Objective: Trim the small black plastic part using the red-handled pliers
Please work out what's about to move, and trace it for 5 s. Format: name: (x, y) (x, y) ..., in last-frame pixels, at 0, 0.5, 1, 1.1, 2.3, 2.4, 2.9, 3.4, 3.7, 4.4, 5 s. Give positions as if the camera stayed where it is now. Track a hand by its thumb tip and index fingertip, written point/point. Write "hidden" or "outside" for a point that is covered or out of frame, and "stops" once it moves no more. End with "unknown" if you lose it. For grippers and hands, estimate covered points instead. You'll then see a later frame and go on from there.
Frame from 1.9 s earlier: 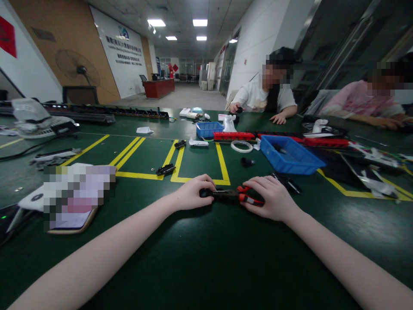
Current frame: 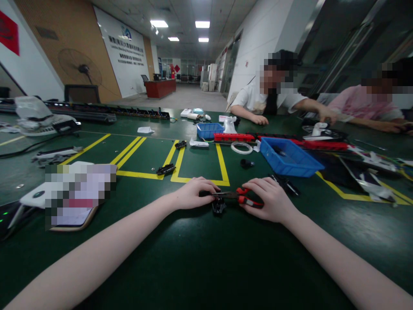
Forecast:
left hand: (215, 199)/(217, 201) (215, 203)/(216, 200) (214, 218)/(217, 198) (215, 217)/(217, 199) (216, 211)/(214, 198) (216, 212)/(215, 198) (216, 215)/(216, 198) (216, 216)/(216, 198) (216, 215)/(217, 197) (214, 204)/(215, 199) (215, 216)/(221, 205)

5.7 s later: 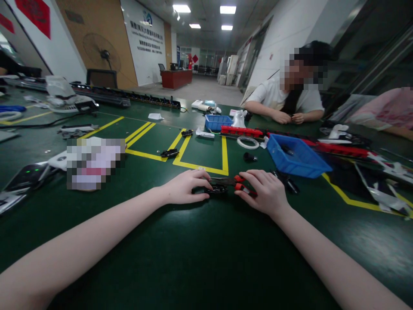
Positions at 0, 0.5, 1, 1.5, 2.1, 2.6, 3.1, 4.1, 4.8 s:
right hand: (238, 189)/(239, 174) (250, 178)/(246, 171) (244, 184)/(239, 177) (238, 189)/(239, 177) (235, 194)/(238, 179) stops

